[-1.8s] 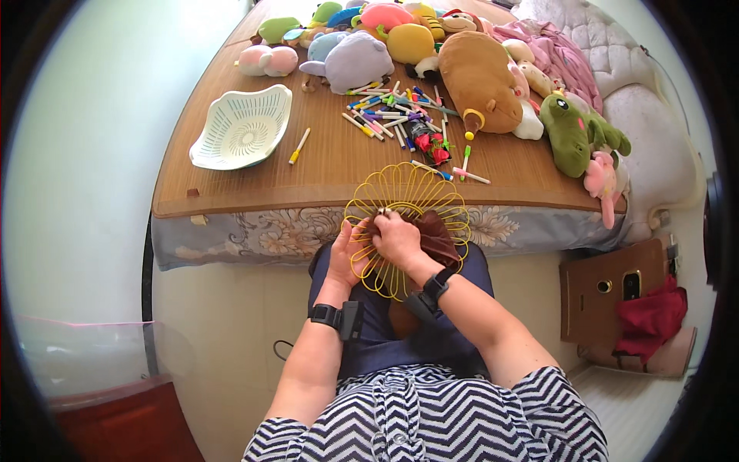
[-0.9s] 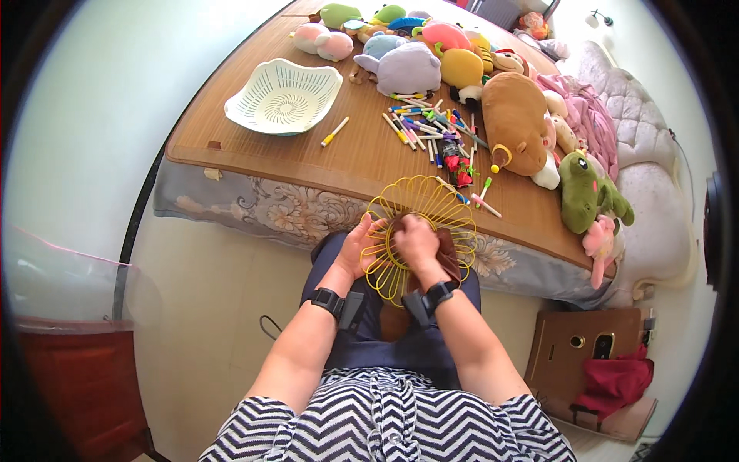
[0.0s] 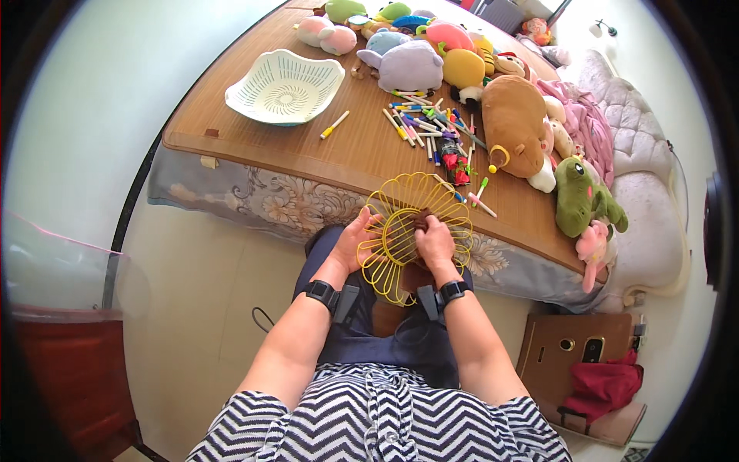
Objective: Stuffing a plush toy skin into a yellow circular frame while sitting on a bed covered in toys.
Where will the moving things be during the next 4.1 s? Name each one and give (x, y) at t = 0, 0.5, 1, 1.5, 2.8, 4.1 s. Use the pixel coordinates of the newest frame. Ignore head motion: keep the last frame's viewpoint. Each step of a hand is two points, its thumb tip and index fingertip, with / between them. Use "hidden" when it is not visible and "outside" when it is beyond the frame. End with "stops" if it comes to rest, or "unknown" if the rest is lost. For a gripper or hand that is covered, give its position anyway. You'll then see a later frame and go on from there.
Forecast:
brown cloth: (421, 224) (437, 249) (428, 253) (417, 229) (428, 248) (428, 250)
right hand: (414, 232)/(420, 226) (399, 238)/(405, 230) (385, 251)/(389, 243) (415, 227)/(426, 217) (393, 240)/(395, 216) (389, 259)/(381, 233)

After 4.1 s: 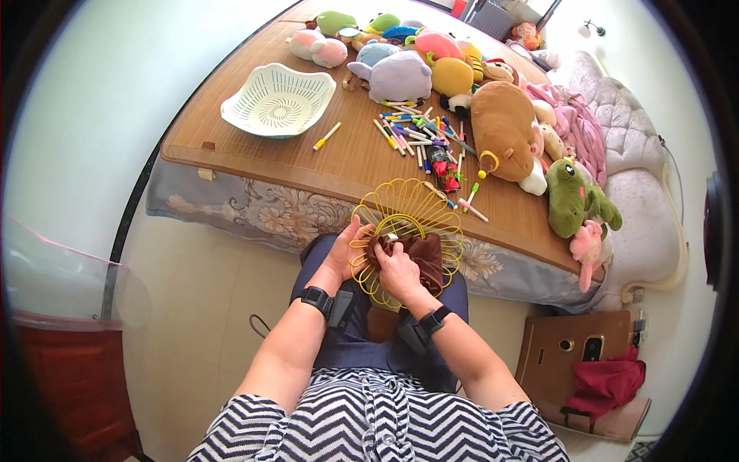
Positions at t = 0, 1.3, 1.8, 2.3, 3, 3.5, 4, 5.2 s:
brown cloth: (425, 256) (427, 257) (407, 271) (431, 256) (432, 258) (428, 261) (425, 262) (466, 271)
left hand: (354, 215)/(380, 226) (353, 213)/(381, 226) (355, 214)/(380, 229) (355, 213)/(383, 227) (356, 214)/(382, 228) (355, 213)/(382, 226) (354, 213)/(381, 225) (375, 244)/(381, 216)
right hand: (387, 265)/(379, 240) (386, 265)/(381, 238) (409, 245)/(420, 222) (391, 249)/(401, 227) (394, 257)/(403, 237) (389, 262)/(394, 240) (383, 267)/(383, 244) (504, 261)/(503, 251)

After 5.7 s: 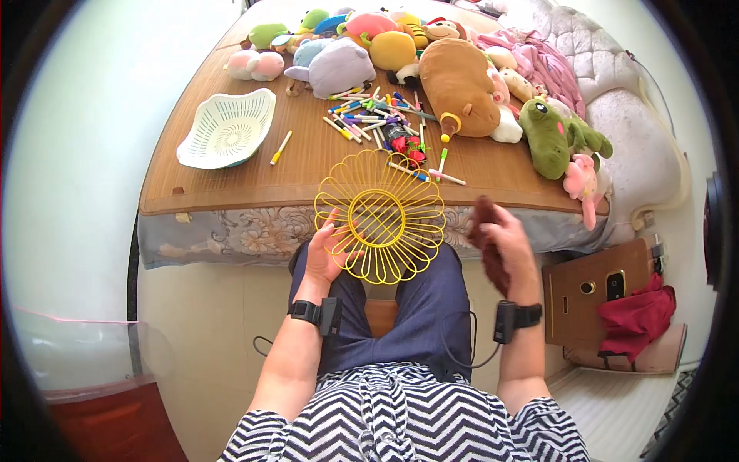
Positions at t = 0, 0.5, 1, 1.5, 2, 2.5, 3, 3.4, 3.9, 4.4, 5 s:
brown cloth: (487, 243) (445, 264) (439, 264) (450, 266) (455, 262) (443, 263) (442, 263) (452, 262) (446, 263) (450, 246) (457, 255)
left hand: (332, 227)/(339, 209) (321, 219)/(346, 217) stops
right hand: (486, 225)/(480, 213) (383, 239)/(384, 232) (371, 256)/(371, 249) (389, 235)/(390, 231) (406, 227)/(406, 222) (372, 250)/(373, 245) (371, 250)/(370, 245) (400, 225)/(399, 226) (378, 251)/(377, 247) (397, 202)/(396, 193) (384, 221)/(399, 217)

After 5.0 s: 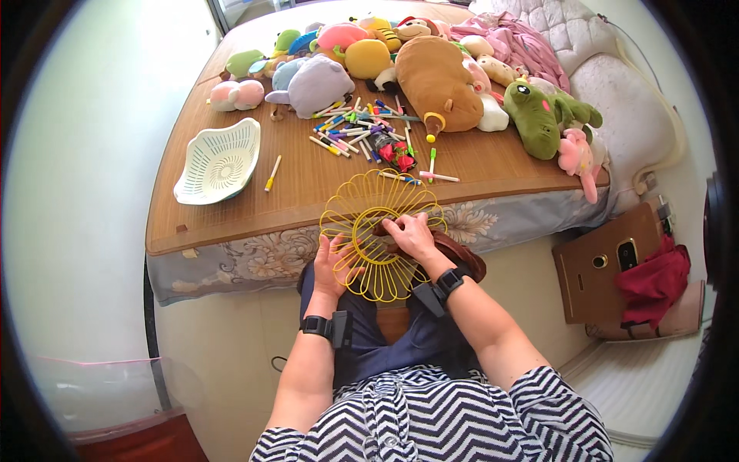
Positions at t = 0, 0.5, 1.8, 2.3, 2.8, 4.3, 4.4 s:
brown cloth: (457, 252) (454, 249) (448, 243) (439, 256) (449, 251) (439, 253) (440, 253)
right hand: (380, 231)/(395, 224) (392, 223)/(405, 208) (396, 241)/(399, 231) (369, 269)/(370, 256) (394, 258)/(394, 248) (368, 263)/(369, 252) (369, 262)/(370, 251)

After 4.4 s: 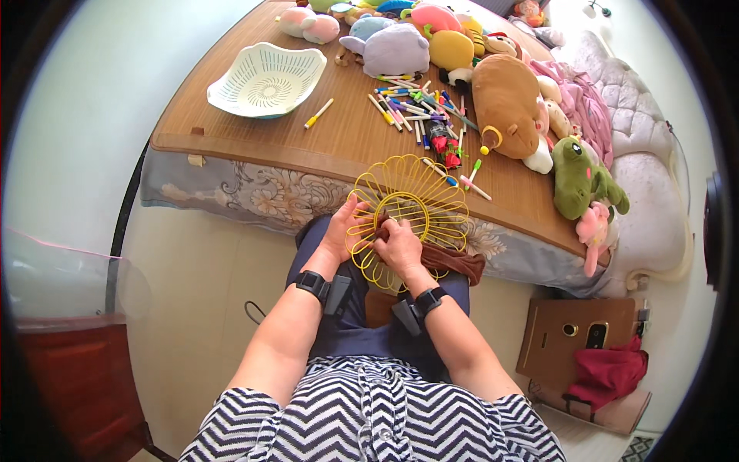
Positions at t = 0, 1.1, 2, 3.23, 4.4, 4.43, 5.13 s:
yellow wire basket: (405, 221) (407, 220) (407, 218) (340, 115) (268, 91) (268, 91) (259, 84)
brown cloth: (450, 260) (459, 258) (453, 248) (452, 235) stops
left hand: (349, 193)/(372, 204) (354, 195)/(373, 207) (352, 194)/(373, 207) (259, 121)/(293, 116) (244, 94)/(239, 110) (244, 95)/(240, 111) (219, 103)/(219, 98)
right hand: (380, 240)/(385, 229) (411, 215)/(416, 209) (388, 201)/(395, 193) (454, 240)/(462, 234) (447, 241)/(456, 233) stops

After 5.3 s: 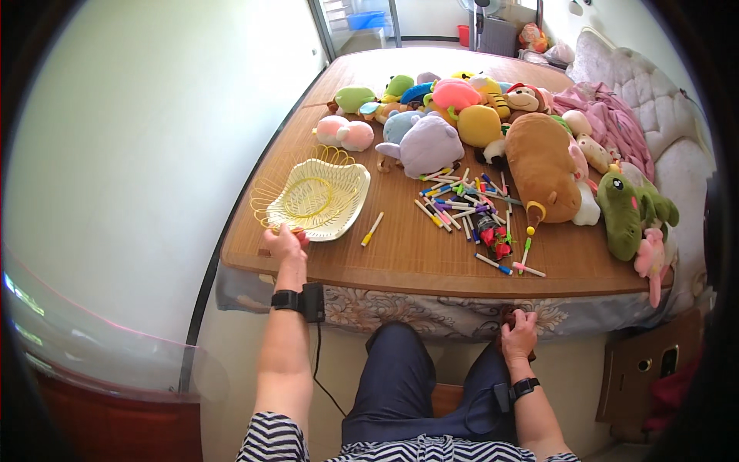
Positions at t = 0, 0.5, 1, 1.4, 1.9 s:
yellow wire basket: (306, 196) (321, 200) (319, 202) (309, 207) (313, 206)
left hand: (285, 223)/(280, 222) (311, 230)/(308, 232) (319, 227)/(322, 223) (288, 234)/(295, 235) (350, 247)/(343, 238)

